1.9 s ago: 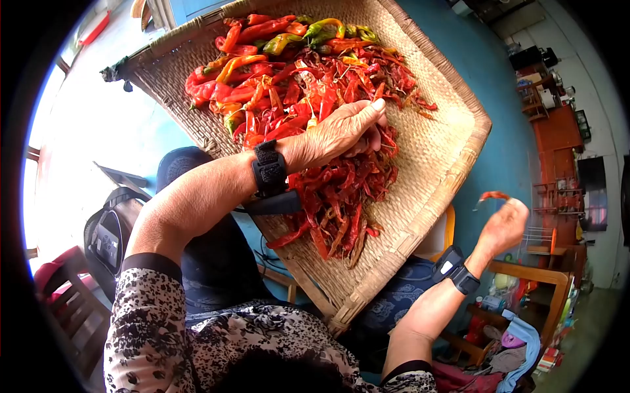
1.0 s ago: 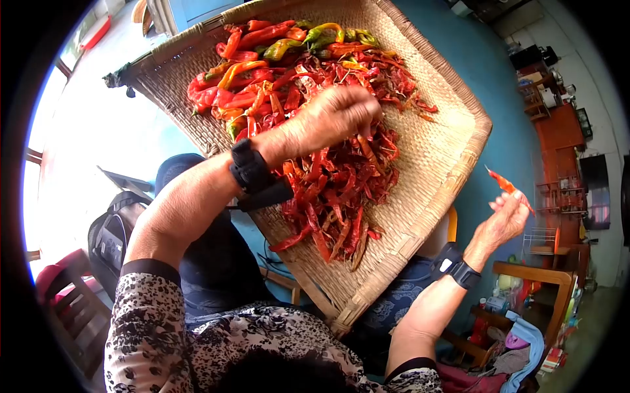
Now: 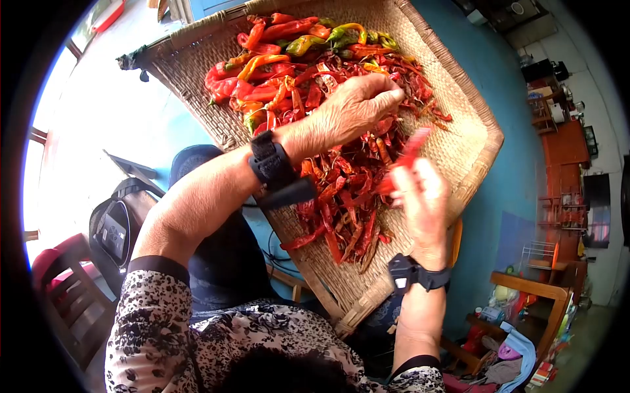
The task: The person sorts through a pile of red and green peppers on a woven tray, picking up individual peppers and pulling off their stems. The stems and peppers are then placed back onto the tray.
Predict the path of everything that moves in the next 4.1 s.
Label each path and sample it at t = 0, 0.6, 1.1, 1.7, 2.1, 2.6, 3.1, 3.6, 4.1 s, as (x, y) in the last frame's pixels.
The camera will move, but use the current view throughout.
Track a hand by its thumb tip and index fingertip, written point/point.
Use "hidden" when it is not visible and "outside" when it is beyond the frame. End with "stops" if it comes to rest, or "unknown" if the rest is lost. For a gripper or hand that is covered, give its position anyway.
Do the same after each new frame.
thin dried red pepper: hidden hidden (418, 155) (512, 192) hidden hidden hidden hidden hidden
slender bright red pepper: hidden hidden hidden hidden (423, 135) (419, 159) (516, 188) hidden hidden
tapered orange-red pepper: hidden hidden hidden (417, 128) (429, 126) (434, 144) (420, 109) (427, 158) (488, 175)
left hand: (403, 92)/(398, 98) (357, 131)/(377, 116) (397, 151)/(405, 139) (398, 115)/(398, 118) (405, 117)/(407, 124) (413, 139)/(412, 141) (397, 107)/(397, 116) (409, 139)/(407, 143) (400, 111)/(400, 119)
right hand: (397, 166)/(394, 171) (483, 184)/(490, 176) (413, 156)/(416, 141) (536, 208)/(535, 202) (495, 177)/(501, 171) (440, 153)/(434, 151) (532, 206)/(530, 204) (427, 161)/(442, 139) (503, 179)/(500, 175)

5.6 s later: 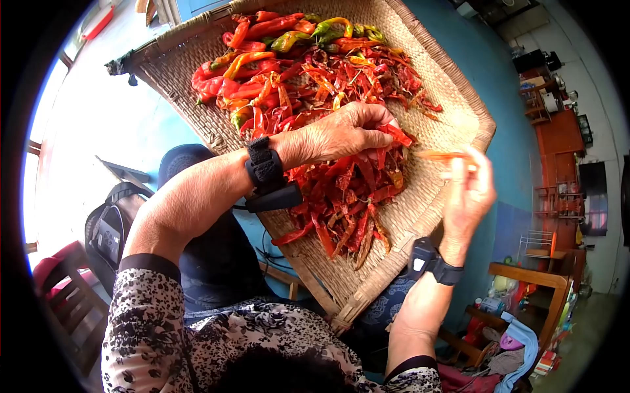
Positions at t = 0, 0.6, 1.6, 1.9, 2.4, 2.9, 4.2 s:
short red pepper: (396, 135) (400, 151) hidden hidden hidden hidden hidden
dried red pepper: hidden hidden hidden (382, 147) (429, 153) hidden hidden
left hand: (394, 138)/(396, 138) (397, 151)/(395, 149) (360, 129)/(364, 123) (371, 141)/(381, 141) (368, 135)/(371, 125) (347, 143)/(343, 132) (347, 153)/(350, 148)
right hand: (457, 156)/(462, 143) (392, 156)/(405, 137) (470, 161)/(477, 152) (374, 155)/(385, 133) (440, 148)/(440, 144) (485, 177)/(488, 172) (474, 163)/(468, 157)

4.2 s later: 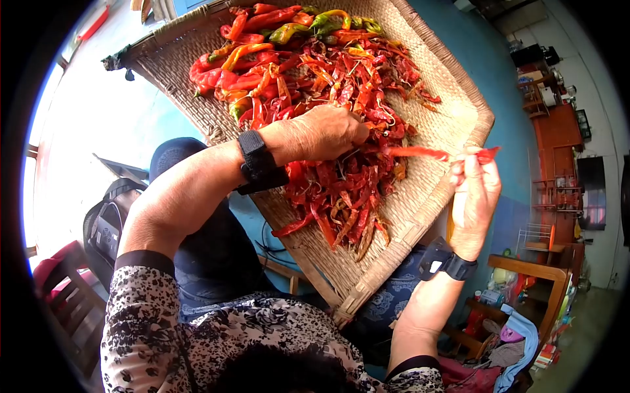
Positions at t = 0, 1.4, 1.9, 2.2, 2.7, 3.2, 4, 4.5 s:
small dried red pepper: hidden (387, 152) (457, 151) hidden hidden hidden hidden hidden
small yellow-brown pepper: hidden hidden hidden hidden (394, 142) (415, 146) hidden hidden
left hand: (347, 143)/(349, 138) (379, 147)/(380, 140) (373, 129)/(377, 121) (377, 136)/(382, 130) (390, 144)/(394, 138) (379, 145)/(383, 140) (366, 169)/(365, 162) (385, 152)/(387, 145)
right hand: (474, 152)/(468, 146) (374, 151)/(379, 154) (481, 154)/(478, 155) (486, 179)/(495, 178) (385, 146)/(386, 141) (423, 143)/(425, 141) (467, 171)/(474, 162) (389, 148)/(392, 143)

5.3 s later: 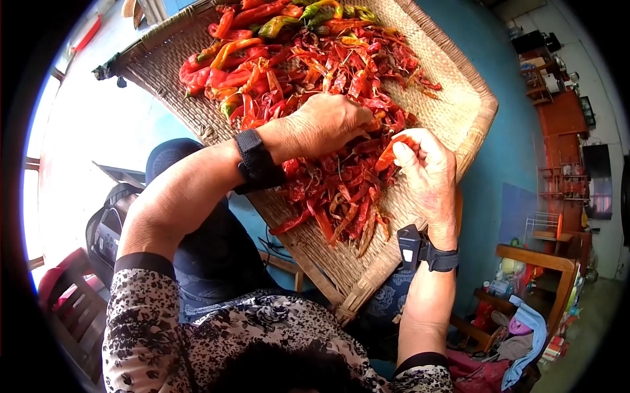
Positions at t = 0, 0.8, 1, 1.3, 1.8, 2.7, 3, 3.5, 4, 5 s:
curved red pepper: (393, 152) (382, 148) (387, 148) (386, 152) (385, 158) (390, 160) (385, 147) (385, 148) (378, 153) (376, 153)
long orange pepper: hidden (396, 115) (423, 115) (422, 114) (409, 114) (395, 119) (388, 121) (385, 123) (375, 126) (373, 127)
left hand: (355, 132)/(357, 122) (380, 137)/(382, 131) (380, 142)/(383, 137) (375, 150)/(381, 147) (371, 159)/(372, 159) (372, 177)/(372, 177) (373, 183)/(372, 183) (368, 183)/(368, 182) (361, 186)/(356, 185) (361, 187)/(355, 185)
right hand: (395, 143)/(396, 138) (398, 133)/(390, 135) (397, 135)/(389, 136) (400, 132)/(394, 131) (398, 134)/(396, 135) (388, 142)/(387, 139) (383, 146)/(384, 140) (383, 147)/(384, 142) (374, 151)/(375, 146) (374, 149)/(374, 145)

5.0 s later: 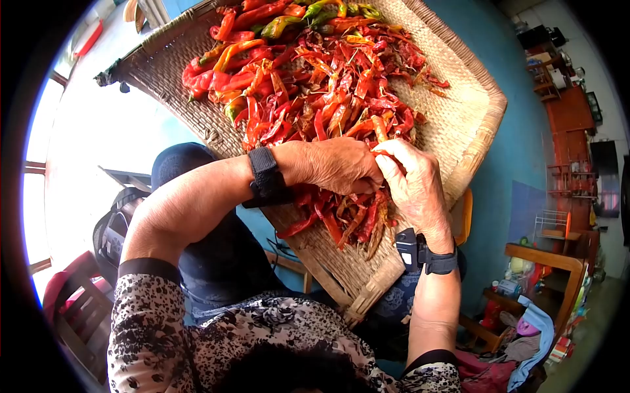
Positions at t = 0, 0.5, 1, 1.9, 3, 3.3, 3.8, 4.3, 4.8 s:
left hand: (369, 190)/(363, 188) (362, 191)/(366, 187) (368, 188)/(365, 184) (360, 187)/(366, 175) (356, 188)/(363, 168) (349, 194)/(364, 173) (359, 174)/(363, 167) stops

